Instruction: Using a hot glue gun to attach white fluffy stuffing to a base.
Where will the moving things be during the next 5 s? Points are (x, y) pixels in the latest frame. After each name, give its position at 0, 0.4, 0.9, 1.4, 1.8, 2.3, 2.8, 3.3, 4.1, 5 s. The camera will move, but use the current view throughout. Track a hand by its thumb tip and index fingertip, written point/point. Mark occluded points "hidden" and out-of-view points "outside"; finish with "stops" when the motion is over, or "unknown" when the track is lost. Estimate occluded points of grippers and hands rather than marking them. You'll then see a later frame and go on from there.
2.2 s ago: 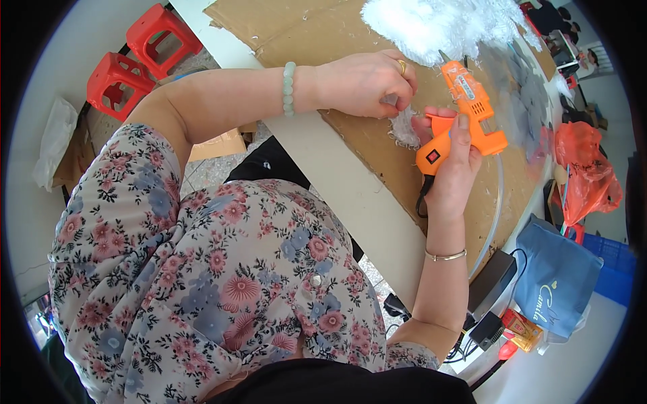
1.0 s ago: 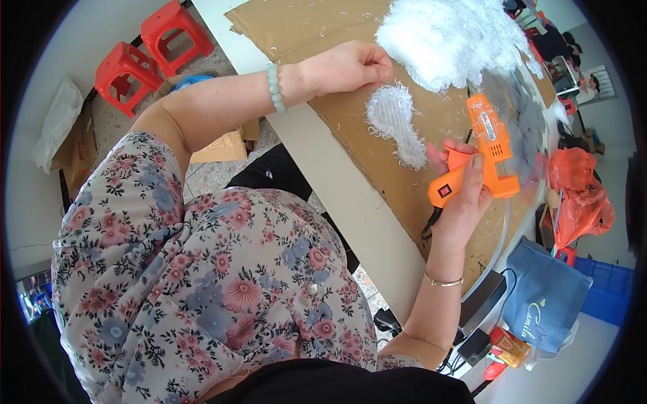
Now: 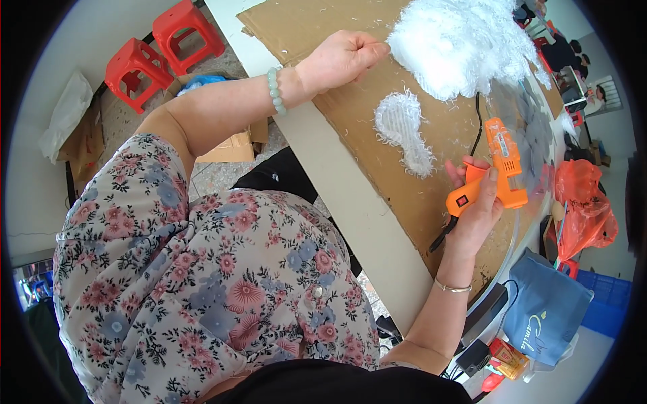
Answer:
orange hot glue gun: (495, 174) (500, 173) (507, 175) (514, 181) (508, 178) (513, 180) (515, 182) (497, 164) (501, 170) (527, 167)
white fluffy fabric cutout: (403, 130) (403, 130) (403, 130) (403, 130) (403, 130) (403, 130) (403, 130) (403, 130) hidden (398, 118)
left hand: (388, 60)/(376, 73) (392, 61)/(389, 72) (391, 46)/(372, 65) (399, 60)/(407, 73) (396, 73)/(399, 79) (402, 49)/(383, 74) (412, 86)/(423, 96) (448, 170)/(455, 143) (451, 173)/(463, 154) (405, 92)/(402, 75)
right hand: (494, 168)/(480, 158) (499, 167)/(488, 156) (507, 168)/(492, 157) (513, 177)/(498, 168) (510, 177)/(492, 166) (512, 178)/(493, 167) (501, 178)/(495, 167) (459, 176)/(475, 153) (461, 177)/(469, 168) (499, 152)/(516, 141)

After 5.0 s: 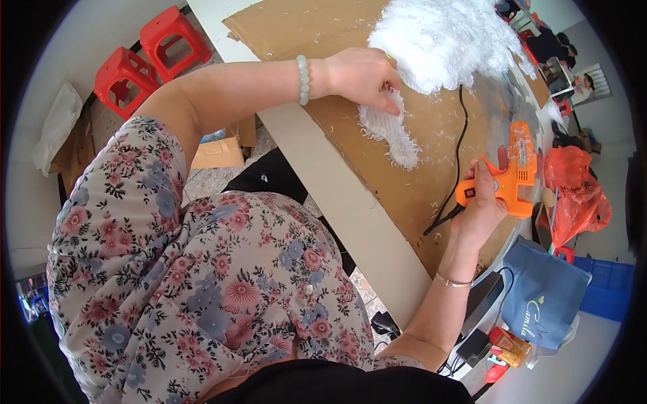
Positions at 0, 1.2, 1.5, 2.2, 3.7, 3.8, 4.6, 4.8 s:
orange hot glue gun: (512, 176) (513, 175) (523, 183) (510, 198) (512, 197) (517, 192) (527, 168) (517, 183)
white fluffy fabric cutout: (388, 126) outside outside stops
left hand: (394, 104)/(392, 86) outside outside (457, 154)/(469, 139) (429, 3)/outside (438, 2)/outside outside outside
right hand: (483, 162)/(501, 150) (477, 160)/(494, 150) (492, 167)/(508, 156) (494, 195)/(496, 169) (497, 187)/(503, 162) (501, 185)/(506, 161) (517, 167)/(510, 142) (504, 183)/(499, 154)

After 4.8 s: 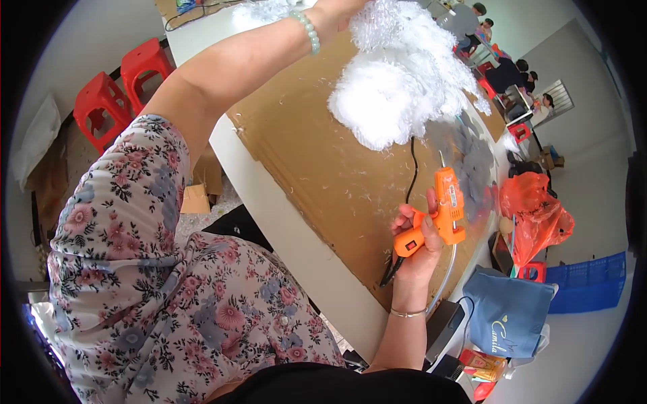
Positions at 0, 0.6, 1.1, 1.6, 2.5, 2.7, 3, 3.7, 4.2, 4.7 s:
orange hot glue gun: (443, 213) (446, 218) (434, 216) (437, 220) (409, 211) (422, 215) (477, 231) (479, 226) (478, 228) (451, 238)
white fluffy fabric cutout: (379, 25) (353, 175) (356, 177) (361, 176) (355, 185) (359, 188) (353, 188) stops
sheer gray mesh piece: hidden hidden hidden hidden hidden hidden hidden (481, 158) (481, 164) (384, 169)
left hand: outside/(372, 0) (334, 171)/(344, 155) (348, 159)/(349, 150) (356, 210)/(366, 202) (326, 205)/(352, 189) (337, 204)/(365, 195) (386, 152)/(388, 148) (473, 162)/(470, 157) (478, 160)/(475, 156) (394, 142)/(414, 143)
right hand: (427, 216)/(427, 190) (432, 218)/(439, 195) (414, 217)/(422, 196) (419, 219)/(427, 198) (392, 215)/(399, 195) (404, 217)/(411, 198) (460, 221)/(469, 207) (473, 216)/(474, 211) (471, 219)/(472, 213) (441, 229)/(444, 222)

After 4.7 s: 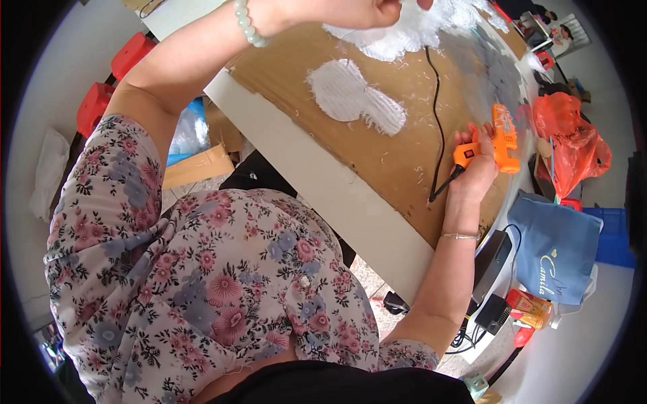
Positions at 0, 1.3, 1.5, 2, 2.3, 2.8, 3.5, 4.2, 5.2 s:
orange hot glue gun: (497, 143) (457, 141) (461, 145) (473, 155) (475, 155) (479, 150) (467, 141) (461, 131) (438, 126)
sheer gray mesh piece: (389, 35) (380, 94) (381, 103) (395, 118) (399, 119) (399, 121) (403, 124) (378, 94) (357, 100)
left hand: outside (356, 93)/(379, 83) (362, 89)/(377, 80) (362, 118)/(384, 112) (365, 122)/(383, 116) (364, 120)/(388, 116) (372, 128)/(390, 123) (374, 143)/(390, 140) (349, 156)/(350, 146)
right hand: (484, 130)/(486, 124) (436, 142)/(438, 120) unknown

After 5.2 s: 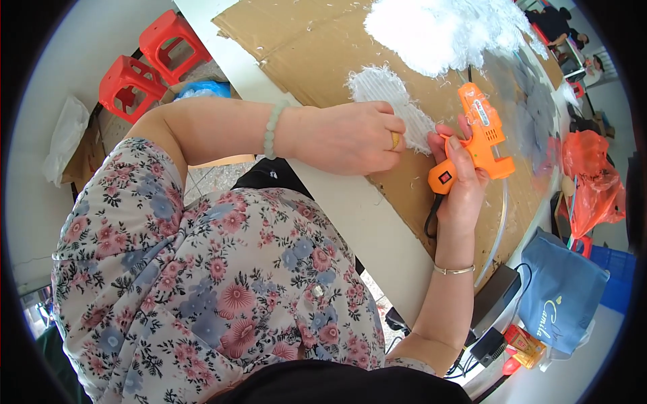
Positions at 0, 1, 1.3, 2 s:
orange hot glue gun: (476, 140) (472, 134) (459, 128) (467, 126)
sheer gray mesh piece: (392, 103) (392, 103) (376, 101) (385, 98)
left hand: (379, 166)/(381, 155) (359, 62)/(361, 54) (364, 62)/(362, 53) (382, 63)/(373, 59)
right hand: (455, 138)/(463, 118) (447, 132)/(455, 112) (432, 127)/(441, 108) (440, 126)/(450, 106)

